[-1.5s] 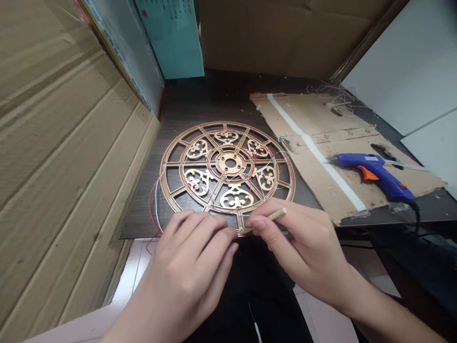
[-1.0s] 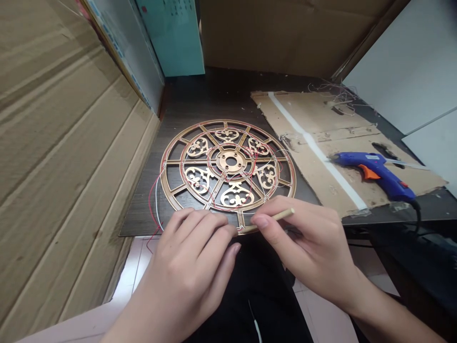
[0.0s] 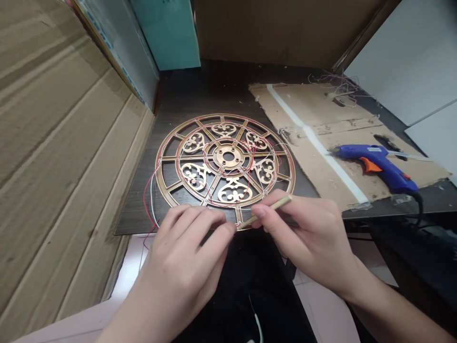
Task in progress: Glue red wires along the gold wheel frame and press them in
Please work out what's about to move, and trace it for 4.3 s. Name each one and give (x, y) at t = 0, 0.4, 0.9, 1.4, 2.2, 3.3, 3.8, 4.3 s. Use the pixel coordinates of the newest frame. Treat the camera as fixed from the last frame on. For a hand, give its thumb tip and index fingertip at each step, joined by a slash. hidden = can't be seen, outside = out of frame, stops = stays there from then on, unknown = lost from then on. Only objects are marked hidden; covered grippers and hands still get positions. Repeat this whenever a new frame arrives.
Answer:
thin wooden stick: (266, 212) (270, 208) (270, 210) (270, 211) (270, 214) (271, 222) (270, 223) (267, 217)
left hand: (218, 235)/(235, 228) (205, 233)/(234, 229) (207, 233)/(235, 229) (205, 233)/(234, 229) (207, 233)/(236, 230) (214, 235)/(236, 229) stops
right hand: (256, 206)/(257, 226) (258, 203)/(261, 226) (259, 205)/(260, 225) (259, 205)/(262, 227) (259, 207)/(262, 227) (250, 223)/(258, 233) (249, 221)/(257, 232) (248, 217)/(258, 228)

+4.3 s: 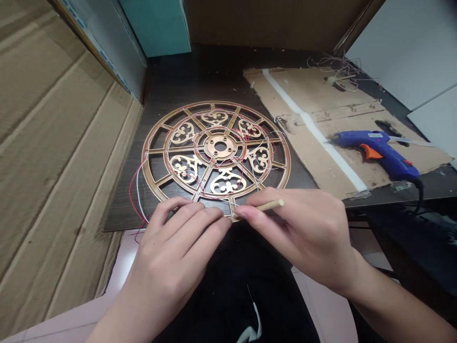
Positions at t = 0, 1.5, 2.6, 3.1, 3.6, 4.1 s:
thin wooden stick: (260, 209) (262, 199) (263, 196) (311, 217) (244, 232) (234, 204)
left hand: (207, 231)/(230, 224) (208, 229)/(228, 222) (208, 230)/(229, 222) (211, 233)/(230, 225) (214, 234)/(229, 227) (217, 233)/(229, 228)
right hand: (240, 209)/(251, 220) (247, 196)/(250, 212) (249, 189)/(251, 210) (267, 208)/(259, 221) (251, 222)/(247, 239) (243, 214)/(246, 228)

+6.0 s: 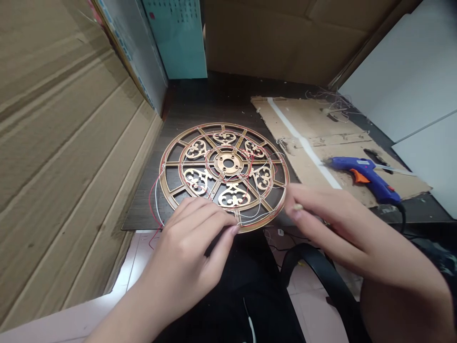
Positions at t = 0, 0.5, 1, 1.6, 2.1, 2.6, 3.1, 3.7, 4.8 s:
thin wooden stick: (297, 207) (273, 250) hidden hidden hidden hidden hidden hidden hidden
blue hot glue gun: (364, 172) (364, 172) (365, 172) (394, 173) (327, 214) (338, 228) (330, 239) (337, 245) (324, 244)
gold ornamental wheel frame: (228, 165) (229, 166) (228, 164) (234, 159) stops
left hand: (232, 228)/(239, 232) (232, 225)/(236, 231) (228, 217)/(241, 211) (244, 212)/(254, 211) (249, 209)/(260, 207) stops
right hand: (287, 214)/(301, 237) (263, 247)/(246, 242) (357, 181)/(377, 185) (365, 194)/(367, 194) (314, 234)/(326, 230) (317, 231)/(340, 240) (322, 238)/(324, 242) (322, 248)/(328, 251) (324, 244)/(325, 249)

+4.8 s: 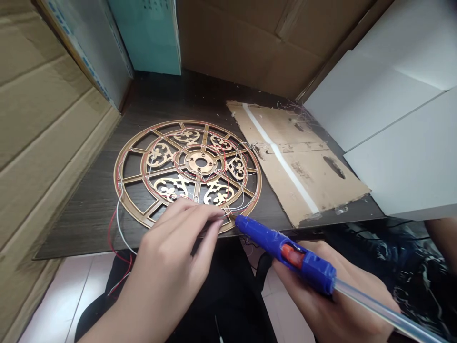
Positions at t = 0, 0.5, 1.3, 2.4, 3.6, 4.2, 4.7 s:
thin wooden stick: hidden hidden hidden hidden (329, 204) (231, 220) (228, 219)
blue hot glue gun: (291, 253) (297, 258) (297, 251) (336, 226) (314, 176) stops
gold ornamental wheel frame: (201, 165) (201, 165) (201, 165) (197, 161) (188, 161) stops
left hand: (218, 223)/(226, 220) (219, 222)/(227, 219) (217, 222)/(226, 219) (210, 216)/(217, 216) (197, 223)/(202, 225) (196, 224)/(201, 231) (178, 239)/(193, 236)
right hand: (291, 253)/(292, 258) (290, 250)/(299, 260) (286, 250)/(300, 263) (299, 231)/(318, 229) (286, 217)/(287, 213) (221, 224)/(217, 228) (220, 222)/(218, 231)

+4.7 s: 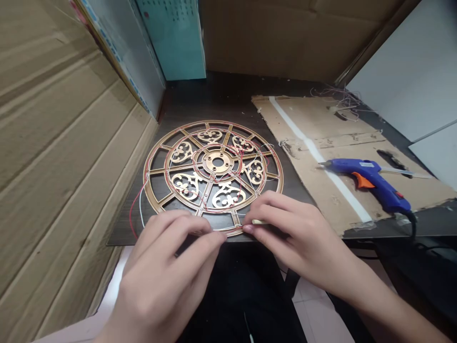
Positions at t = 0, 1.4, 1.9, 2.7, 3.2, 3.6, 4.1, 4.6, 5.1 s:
thin wooden stick: (259, 222) (263, 218) (313, 215) (264, 214) (267, 212) (264, 208) stops
left hand: (211, 237)/(225, 236) (225, 241)/(240, 233) (231, 245)/(241, 230) (234, 244)/(242, 231) (225, 242)/(241, 237) (226, 239)/(246, 236) (227, 240)/(246, 238) (229, 239)/(246, 236) (228, 244)/(243, 236)
right hand: (251, 224)/(249, 233) (257, 223)/(258, 231) (282, 216)/(275, 232) (243, 217)/(253, 232) (235, 231)/(249, 234) (231, 228)/(246, 234) (231, 227)/(249, 237) (230, 222)/(250, 235) (230, 223)/(249, 237)

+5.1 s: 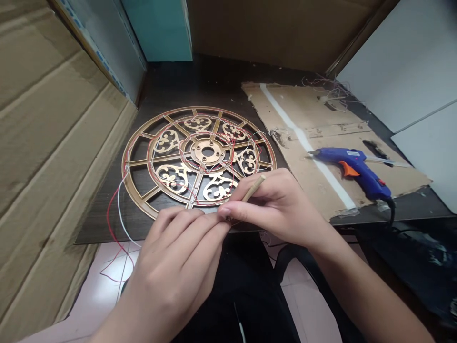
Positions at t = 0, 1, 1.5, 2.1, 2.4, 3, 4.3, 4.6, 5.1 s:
thin wooden stick: (248, 195) (244, 190) (244, 188) (246, 188) (246, 188) (317, 205) (293, 225) (290, 226) (288, 230)
left hand: (214, 237)/(229, 228) (211, 234)/(231, 230) (214, 233)/(229, 231) (213, 234)/(228, 230) (214, 233)/(229, 229) (216, 231)/(232, 225) (210, 234)/(236, 222) (217, 231)/(236, 220) (219, 231)/(232, 222)
right hand: (214, 215)/(234, 229) (215, 208)/(231, 219) (215, 205)/(230, 214) (217, 204)/(231, 213) (218, 203)/(237, 215) (282, 202)/(265, 197) (265, 229)/(246, 222) (266, 229)/(245, 222) (260, 235)/(241, 225)

